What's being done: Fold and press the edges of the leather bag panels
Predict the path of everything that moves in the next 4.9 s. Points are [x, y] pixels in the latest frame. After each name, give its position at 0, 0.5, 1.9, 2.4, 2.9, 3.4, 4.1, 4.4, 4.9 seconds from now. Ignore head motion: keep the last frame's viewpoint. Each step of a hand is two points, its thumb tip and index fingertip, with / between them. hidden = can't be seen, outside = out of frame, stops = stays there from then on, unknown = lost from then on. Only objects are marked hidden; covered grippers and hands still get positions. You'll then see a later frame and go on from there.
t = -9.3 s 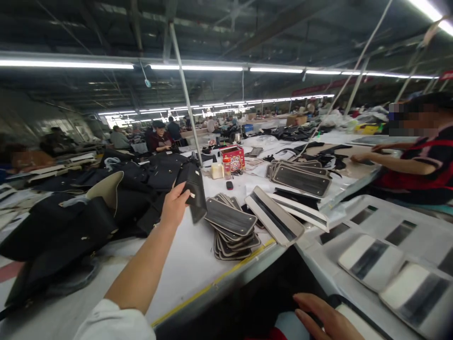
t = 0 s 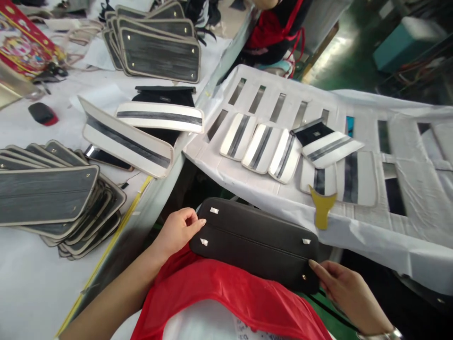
black leather base panel with metal feet: [255, 243] [269, 248] [277, 264] [277, 264] [276, 264] [272, 261] [261, 249] [252, 248] [251, 246]
left hand: [204, 219]/[194, 228] [254, 227]/[264, 212] [324, 247]/[318, 241] [325, 250]/[317, 243] [328, 252]/[317, 242] [330, 250]/[319, 243] [258, 179]/[252, 178] [213, 212]/[213, 202] [216, 212]/[219, 202]

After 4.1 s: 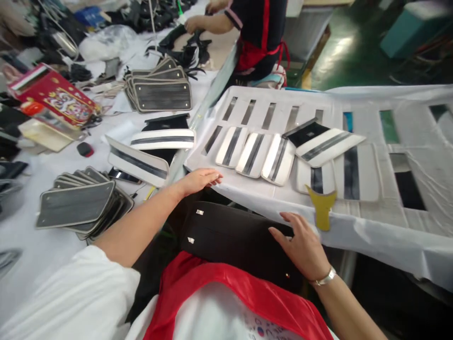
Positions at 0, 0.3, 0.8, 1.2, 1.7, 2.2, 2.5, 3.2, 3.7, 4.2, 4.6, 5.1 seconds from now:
black leather base panel with metal feet: [239, 243] [228, 239] [228, 238] [229, 239] [232, 244] [233, 244] [233, 243] [231, 244] [227, 237] [226, 236] [234, 248] [227, 238]
left hand: [226, 179]/[228, 180] [195, 210]/[197, 202] [199, 210]/[202, 202] [180, 222]/[176, 230] [215, 270]/[220, 266] [224, 269]/[224, 272] [225, 268]/[220, 284] [192, 224]/[187, 218] [192, 219]/[185, 224] [194, 221]/[182, 228] [214, 244]/[193, 249] [191, 217]/[177, 228]
right hand: [271, 227]/[279, 214] [220, 220]/[222, 209] [222, 222]/[223, 211] [223, 228]/[223, 206] [224, 229]/[222, 211] [224, 230]/[223, 216] [224, 230]/[223, 211] [220, 224]/[235, 220] [221, 211]/[235, 218] [222, 213]/[236, 219] [226, 210]/[240, 219] [224, 206]/[237, 215]

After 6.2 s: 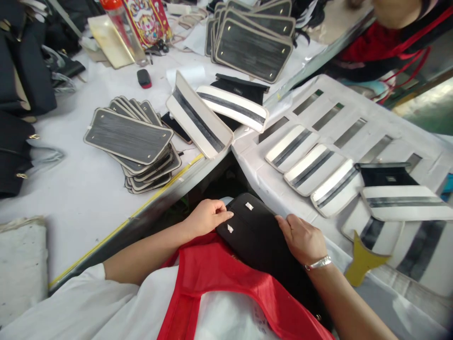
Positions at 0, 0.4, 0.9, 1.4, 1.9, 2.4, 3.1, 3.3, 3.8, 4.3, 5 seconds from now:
black leather base panel with metal feet: [270, 247] [270, 246] [270, 251] [269, 253] [267, 250] [264, 244] [266, 247] [267, 248] [265, 247] [261, 249] [261, 245]
left hand: [234, 215]/[224, 221] [234, 212]/[224, 219] [232, 213]/[224, 218] [232, 216]/[222, 220] [233, 215]/[223, 220] [233, 214]/[223, 219] [234, 210]/[224, 218] [235, 211]/[226, 220] [232, 211]/[222, 220] [226, 223]/[214, 228] [218, 217]/[213, 224]
right hand: [278, 219]/[288, 229] [278, 217]/[288, 228] [276, 216]/[286, 227] [274, 217]/[284, 225] [254, 197]/[253, 200] [251, 197]/[253, 199] [248, 196]/[247, 195] [248, 199]/[246, 195] [245, 196]/[243, 196] stops

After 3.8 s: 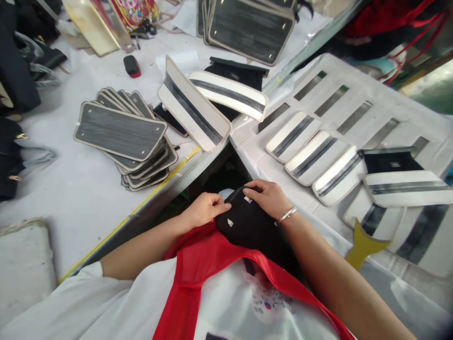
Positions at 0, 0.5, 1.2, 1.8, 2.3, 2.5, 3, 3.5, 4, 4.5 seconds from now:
black leather base panel with metal feet: [266, 241] [262, 243] [262, 239] [265, 239] [266, 250] [265, 250] [263, 248] [272, 254] [278, 258] [277, 248]
left hand: [231, 206]/[221, 216] [225, 218]/[214, 224] [217, 213]/[213, 220] [239, 209]/[238, 200] [222, 237]/[229, 202] [221, 240]/[228, 209] [219, 237]/[228, 208] [234, 220]/[238, 203] [272, 229]/[276, 203] [277, 214]/[273, 207]
right hand: [245, 190]/[243, 190] [243, 193]/[242, 192] [242, 190]/[242, 190] [244, 191]/[244, 191] [234, 210]/[239, 185] [234, 210]/[239, 186] [233, 209]/[239, 188] [238, 212]/[246, 190] [276, 238]/[287, 224] [283, 220]/[286, 227]

